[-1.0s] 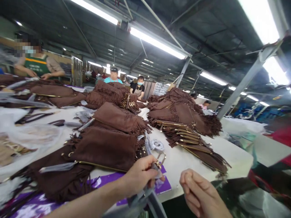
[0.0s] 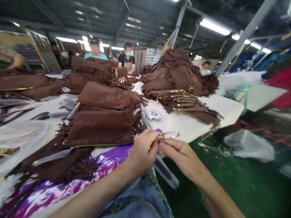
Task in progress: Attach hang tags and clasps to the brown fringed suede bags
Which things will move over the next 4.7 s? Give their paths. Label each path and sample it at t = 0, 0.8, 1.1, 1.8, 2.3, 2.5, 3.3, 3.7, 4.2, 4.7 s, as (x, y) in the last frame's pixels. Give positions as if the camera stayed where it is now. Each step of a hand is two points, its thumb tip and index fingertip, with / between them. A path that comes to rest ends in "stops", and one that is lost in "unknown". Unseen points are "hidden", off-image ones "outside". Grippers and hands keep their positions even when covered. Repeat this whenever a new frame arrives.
brown fringed suede bag with gold zipper: (100, 128) (100, 128) (100, 128) (112, 127) (105, 126) stops
plastic-wrapped coiled strap with gold clasp: (156, 147) (173, 158) (170, 170) (116, 168) (121, 162) (121, 162) (127, 153) (129, 153) (132, 156) (132, 160)
left hand: (157, 140)/(164, 144) (172, 133)/(167, 143) (173, 135)/(166, 145) (96, 133)/(92, 135) (104, 139)/(103, 141) (111, 141)/(113, 140) (119, 135)/(123, 133) (117, 135)/(125, 132) (115, 136)/(123, 134) (118, 131)/(125, 125)
right hand: (160, 144)/(165, 156) (188, 142)/(187, 143) (170, 144)/(164, 143) (105, 157)/(111, 162) (116, 145)/(121, 150) (116, 144)/(121, 149) (121, 133)/(125, 138) (122, 132)/(126, 138) (125, 137)/(126, 141) (125, 138)/(127, 141)

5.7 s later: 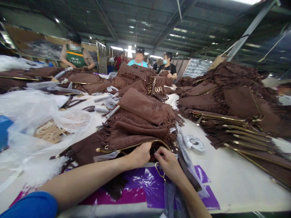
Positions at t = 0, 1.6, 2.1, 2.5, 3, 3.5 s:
brown fringed suede bag with gold zipper: (136, 138) (135, 138) (133, 133) (132, 128) (132, 133) (133, 134)
plastic-wrapped coiled strap with gold clasp: (169, 194) hidden hidden hidden (158, 182) (158, 185)
left hand: (150, 149)/(159, 142) (155, 149)/(157, 150) unknown
right hand: (156, 154)/(157, 159) (154, 149)/(150, 151) unknown

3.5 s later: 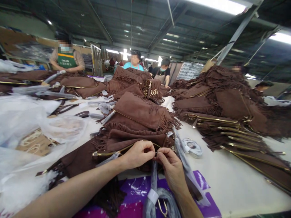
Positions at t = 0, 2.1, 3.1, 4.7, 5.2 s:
brown fringed suede bag with gold zipper: (130, 142) (125, 171) (128, 180) (140, 174) (140, 174)
kraft paper hang tag with white string: hidden hidden hidden (42, 145) (30, 146)
left hand: (153, 154)/(152, 157) (123, 162)/(127, 163) (108, 177)/(97, 186) (38, 156)/(36, 154) (20, 151)/(19, 155)

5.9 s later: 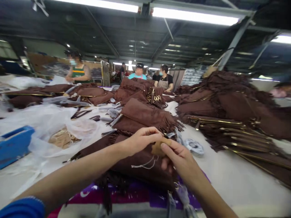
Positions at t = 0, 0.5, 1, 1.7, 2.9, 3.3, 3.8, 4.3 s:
brown fringed suede bag with gold zipper: (141, 165) (141, 165) (141, 165) (141, 165) (140, 157) (142, 158) (142, 157) (141, 155)
kraft paper hang tag with white string: (160, 147) (230, 164) (266, 181) outside hidden hidden hidden hidden
left hand: (164, 137)/(162, 141) (176, 169)/(170, 171) (221, 197)/(207, 195) (200, 184)/(198, 181) (180, 191)/(174, 188) (174, 189)/(173, 186) (173, 186)/(173, 186) (174, 183)/(173, 183)
right hand: (159, 144)/(154, 145) (232, 162)/(215, 165) (271, 179)/(246, 181) (276, 215)/(259, 216) outside/(171, 212) (192, 193)/(186, 197) (182, 189)/(179, 195) (184, 188)/(177, 188)

